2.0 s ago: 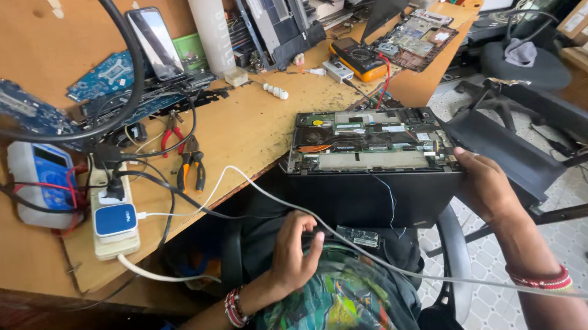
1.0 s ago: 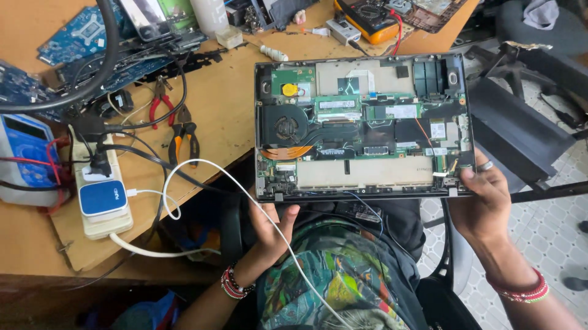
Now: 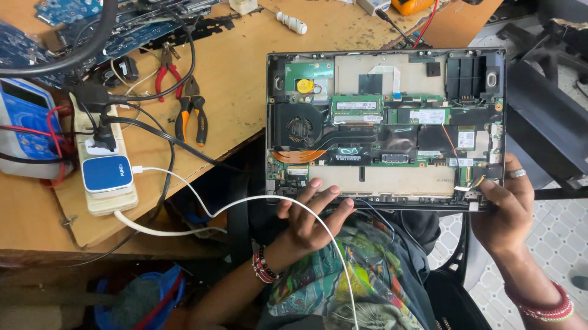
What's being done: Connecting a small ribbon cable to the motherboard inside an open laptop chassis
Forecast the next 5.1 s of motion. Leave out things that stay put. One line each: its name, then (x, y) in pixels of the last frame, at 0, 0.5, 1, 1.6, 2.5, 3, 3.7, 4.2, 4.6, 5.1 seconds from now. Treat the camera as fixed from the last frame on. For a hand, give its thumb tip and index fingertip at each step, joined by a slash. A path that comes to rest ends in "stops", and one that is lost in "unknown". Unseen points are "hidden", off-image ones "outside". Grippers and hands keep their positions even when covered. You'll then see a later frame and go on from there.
thin blue antenna wire: (382, 218) (376, 215) (362, 205) (361, 206) stops
left hand: (350, 206)/(352, 203) (359, 204)/(352, 197) (357, 203)/(353, 203) (358, 210)/(349, 201) (358, 211)/(346, 202) (358, 217)/(329, 210) (353, 210)/(353, 205) stops
right hand: (487, 187)/(486, 158) (484, 181)/(522, 169) (390, 220)/(370, 209) (402, 209)/(373, 200) (386, 206)/(374, 201) (392, 209)/(373, 201) (390, 208)/(374, 200) (381, 212)/(370, 203) (377, 207)/(367, 203) (388, 203)/(364, 199)

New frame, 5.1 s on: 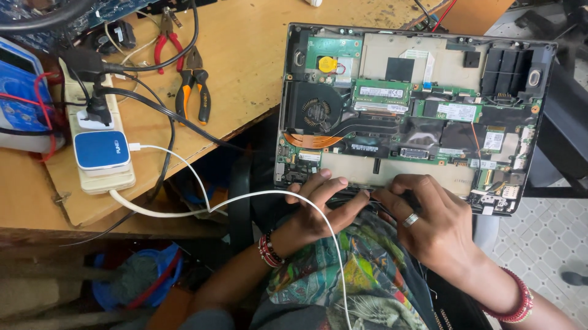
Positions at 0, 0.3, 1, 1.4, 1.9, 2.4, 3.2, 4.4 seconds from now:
thin blue antenna wire: (375, 202) (374, 198) (379, 203) (380, 201) (401, 200) (408, 211) (411, 211) (419, 213)
left hand: (361, 197)/(366, 195) (362, 192)/(365, 192) (374, 199)/(366, 194) (365, 196)/(374, 195) (368, 198)/(382, 191) (367, 193)/(366, 192) (359, 198)/(381, 201) (366, 199)/(396, 199)
right hand: (402, 196)/(377, 191) (404, 189)/(372, 187) (409, 196)/(384, 193) (404, 194)/(381, 192) (427, 201)/(413, 194) (434, 202)/(413, 199) (427, 205)/(420, 191) (451, 210)/(419, 196)

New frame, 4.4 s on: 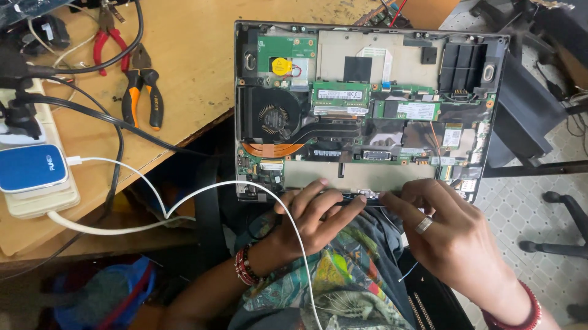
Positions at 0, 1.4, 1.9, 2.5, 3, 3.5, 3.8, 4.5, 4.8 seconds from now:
thin blue antenna wire: (384, 213) (357, 205) (362, 206) (383, 218) (388, 219) stops
left hand: (333, 201)/(362, 199) (324, 194)/(341, 199) (326, 197)/(352, 198) (329, 197)/(363, 200) (325, 190)/(367, 200) (320, 194)/(369, 197) (331, 188)/(370, 199) (332, 191)/(375, 198) (322, 196)/(374, 197)
right hand: (414, 207)/(383, 196) (365, 205)/(368, 196) (370, 199)/(370, 194) (395, 205)/(392, 197) (401, 203)/(388, 193) (398, 205)/(397, 200) (397, 202)/(395, 202) (394, 198)/(393, 197) (392, 197)/(395, 198)

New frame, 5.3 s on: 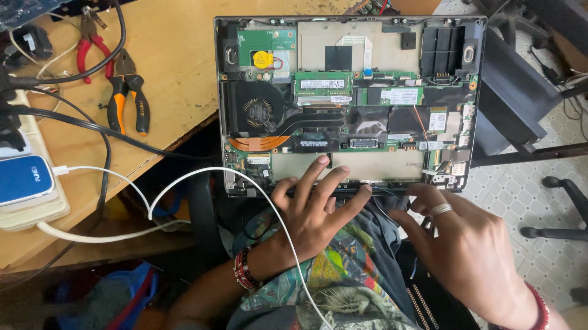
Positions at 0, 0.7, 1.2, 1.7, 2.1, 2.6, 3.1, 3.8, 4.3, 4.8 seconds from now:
thin blue antenna wire: (386, 211) (390, 218) (389, 215) (384, 215) (387, 213) (392, 215) (394, 217) (391, 214) (389, 212) (404, 222)
left hand: (315, 195)/(368, 189) (317, 194)/(366, 190) (320, 191)/(367, 190) (353, 196)/(366, 195) (359, 191)/(369, 188) (355, 180)/(366, 183) (352, 181)/(370, 181) (354, 180)/(360, 181) (360, 187)/(368, 185) (356, 178)/(369, 183)
right hand: (393, 216)/(410, 194) (394, 190)/(390, 188) (393, 189)/(384, 185) (397, 189)/(382, 188) (385, 190)/(384, 185) (406, 186)/(381, 180) (410, 184)/(382, 178) (388, 181)/(387, 178) (385, 180)/(386, 181) (405, 188)/(394, 179)

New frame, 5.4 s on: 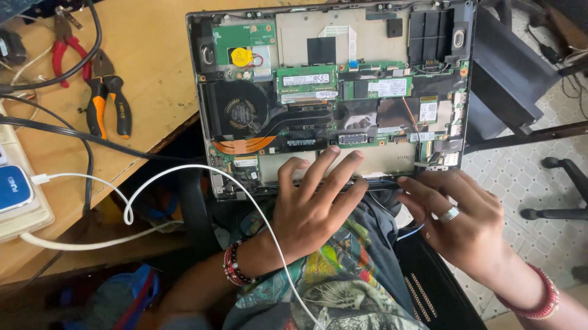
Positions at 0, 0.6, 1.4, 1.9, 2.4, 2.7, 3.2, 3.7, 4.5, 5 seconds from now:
thin blue antenna wire: (413, 227) (436, 231) (419, 234) (396, 229) (405, 224) (422, 226) (429, 226) (422, 220) (422, 232) (419, 231)
left hand: (356, 179)/(360, 183) (354, 176)/(372, 180) (361, 181)/(373, 182) (368, 183)/(375, 184) (364, 175)/(372, 175) (357, 174)/(371, 177) (353, 175)/(366, 176) (355, 177)/(368, 176) (355, 177)/(374, 175) (362, 173)/(374, 175)
right hand: (401, 195)/(404, 182) (422, 188)/(399, 181) (401, 190)/(390, 182) (416, 190)/(390, 175) (407, 187)/(398, 179) (419, 180)/(404, 176) (424, 184)/(403, 169) (405, 179)/(405, 177) (431, 192)/(393, 175) (434, 188)/(390, 169)

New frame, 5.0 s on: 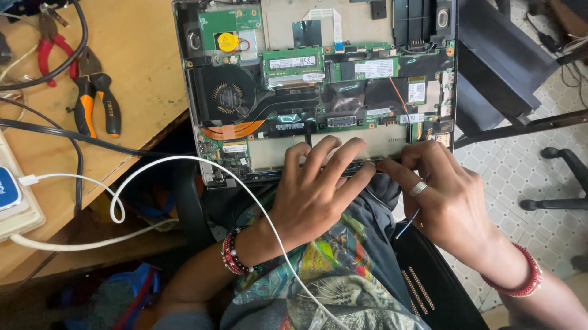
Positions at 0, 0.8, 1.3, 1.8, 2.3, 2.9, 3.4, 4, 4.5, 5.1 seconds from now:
open black laptop with exposed motherboard: (320, 86) (312, 94) (312, 93) (311, 91) (311, 93) (311, 92) (311, 90) (311, 88) (310, 96) (310, 97)
thin blue antenna wire: (412, 220) (441, 198) (445, 199) (449, 198) (458, 195) (456, 195) (453, 191) (416, 211) (417, 211) (426, 208)
left hand: (353, 164)/(365, 166) (345, 168)/(372, 164) (330, 170)/(361, 168) (349, 165)/(378, 161) (333, 164)/(374, 158) (345, 164)/(368, 156) (334, 163)/(371, 163) (339, 167)/(373, 161) (362, 178)/(370, 170) (353, 171)/(364, 169)
right hand: (426, 178)/(382, 161) (416, 167)/(411, 167) (418, 168)/(414, 167) (423, 163)/(417, 162) (427, 159)/(421, 154) (428, 160)/(420, 155) (426, 168)/(419, 163) (413, 165)/(391, 164) (426, 179)/(385, 166) (412, 166)/(389, 167)

